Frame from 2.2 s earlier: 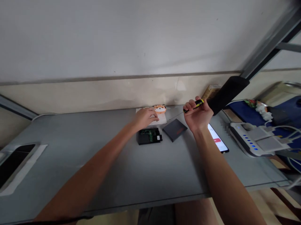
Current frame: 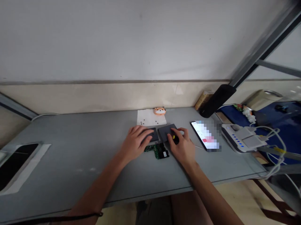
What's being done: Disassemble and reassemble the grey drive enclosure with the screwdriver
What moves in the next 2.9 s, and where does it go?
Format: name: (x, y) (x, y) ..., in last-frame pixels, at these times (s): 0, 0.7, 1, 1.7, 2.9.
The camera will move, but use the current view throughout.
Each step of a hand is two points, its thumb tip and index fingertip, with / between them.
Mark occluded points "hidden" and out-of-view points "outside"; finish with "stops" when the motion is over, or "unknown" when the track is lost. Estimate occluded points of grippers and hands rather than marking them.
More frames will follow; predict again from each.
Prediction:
left hand: (150, 136)/(154, 132) (135, 124)/(140, 122) (135, 126)/(139, 126) (139, 131)/(141, 135) (131, 130)/(135, 128)

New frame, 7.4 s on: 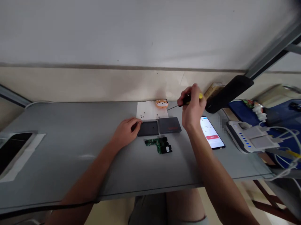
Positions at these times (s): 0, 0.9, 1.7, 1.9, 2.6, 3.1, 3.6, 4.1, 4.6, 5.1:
black and yellow screwdriver: (184, 102) (175, 156) (165, 122) (167, 124) (160, 129) (158, 129) (158, 128) (158, 130) (193, 105) (175, 110)
green circuit board: (160, 144) (163, 148) (154, 119) (156, 121) (150, 126) (150, 125) (150, 125) (152, 127) (155, 129) (154, 130)
left hand: (139, 123)/(141, 125) (130, 123)/(135, 120) (134, 126)/(138, 127) (134, 126)/(138, 127) (135, 127)/(138, 126) (134, 126)/(137, 124) (136, 125)/(138, 122) (135, 126)/(138, 124) (156, 135)/(160, 123) (154, 134)/(158, 122)
right hand: (196, 85)/(186, 99) (166, 158)/(164, 149) (158, 124)/(157, 122) (159, 126)/(159, 124) (153, 132)/(152, 128) (153, 131)/(152, 127) (152, 131)/(151, 126) (156, 137)/(150, 127) (184, 101)/(176, 103) (179, 98)/(174, 109)

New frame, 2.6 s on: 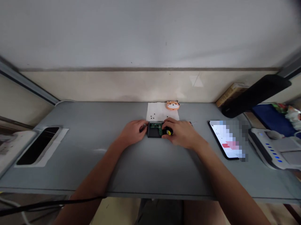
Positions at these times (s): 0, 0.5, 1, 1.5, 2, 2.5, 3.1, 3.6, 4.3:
black and yellow screwdriver: (170, 132) (168, 132) (168, 131) (169, 133) (209, 109) (187, 113) (189, 113) (190, 114) (190, 116)
left hand: (145, 127)/(148, 127) (145, 126)/(147, 125) (146, 125)/(149, 123) (146, 127)/(149, 125) (166, 137)/(170, 126) (164, 137)/(169, 124) (163, 136)/(166, 128) (163, 137)/(164, 128) (165, 136)/(166, 126)
right hand: (163, 135)/(162, 130) (163, 133)/(162, 129) (162, 133)/(161, 128) (166, 140)/(160, 128) (199, 104)/(190, 106) (193, 100)/(187, 112) (197, 98)/(191, 111) (197, 102)/(197, 111) (194, 104)/(194, 112)

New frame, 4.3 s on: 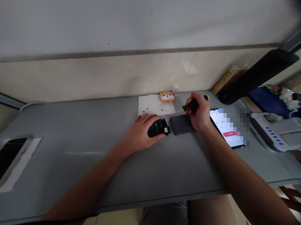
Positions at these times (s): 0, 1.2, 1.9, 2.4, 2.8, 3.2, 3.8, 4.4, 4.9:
black and yellow screwdriver: (188, 107) (184, 111) (183, 110) (181, 112) (178, 113) (168, 109) (175, 108) (175, 104) (176, 108)
tiny black screw: (166, 117) (161, 125) hidden hidden hidden hidden hidden hidden hidden
left hand: (161, 133)/(161, 121) (160, 124)/(159, 127) (162, 133)/(162, 119) (161, 132)/(160, 125) (161, 132)/(159, 127) (162, 133)/(160, 128) (161, 132)/(161, 127) stops
right hand: (191, 92)/(191, 101) (184, 96)/(192, 102) (169, 104)/(179, 106) (168, 104)/(177, 107) (164, 108)/(173, 108) (153, 106)/(164, 108) (171, 96)/(163, 102) (185, 85)/(169, 88) (187, 84)/(177, 97)

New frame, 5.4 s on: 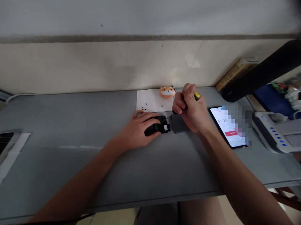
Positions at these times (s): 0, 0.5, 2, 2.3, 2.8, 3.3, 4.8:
black and yellow screwdriver: (180, 109) (183, 109) (178, 106) (175, 104) (182, 92) (177, 97) (169, 102)
tiny black screw: (162, 106) (162, 106) (162, 106) (162, 106) (162, 106) (151, 111) (147, 117)
left hand: (159, 131)/(161, 125) (159, 131)/(161, 125) (160, 131)/(161, 126) (160, 131)/(161, 125) (160, 131)/(161, 125) (149, 115)/(150, 112) (128, 110)/(137, 108)
right hand: (193, 79)/(183, 97) (187, 90)/(186, 101) (190, 82)/(181, 98) (186, 85)/(173, 97) (196, 80)/(186, 88) (198, 77)/(180, 91) (184, 83)/(173, 97)

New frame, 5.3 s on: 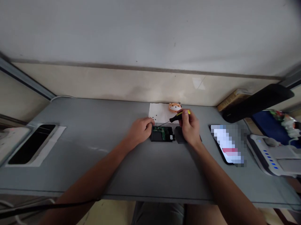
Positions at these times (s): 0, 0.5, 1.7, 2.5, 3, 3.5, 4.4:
black and yellow screwdriver: (174, 119) (169, 119) (176, 116) (173, 118) (179, 116) stops
left hand: (149, 123)/(155, 127) (150, 125)/(156, 129) (156, 124)/(158, 124) (150, 125)/(157, 124) (156, 125)/(158, 125) (157, 124)/(159, 123) (159, 124)/(158, 126)
right hand: (184, 109)/(177, 115) (175, 112)/(171, 116) (189, 104)/(181, 114) (180, 108)/(175, 113) (194, 103)/(183, 112) (194, 103)/(183, 112) (197, 103)/(185, 112)

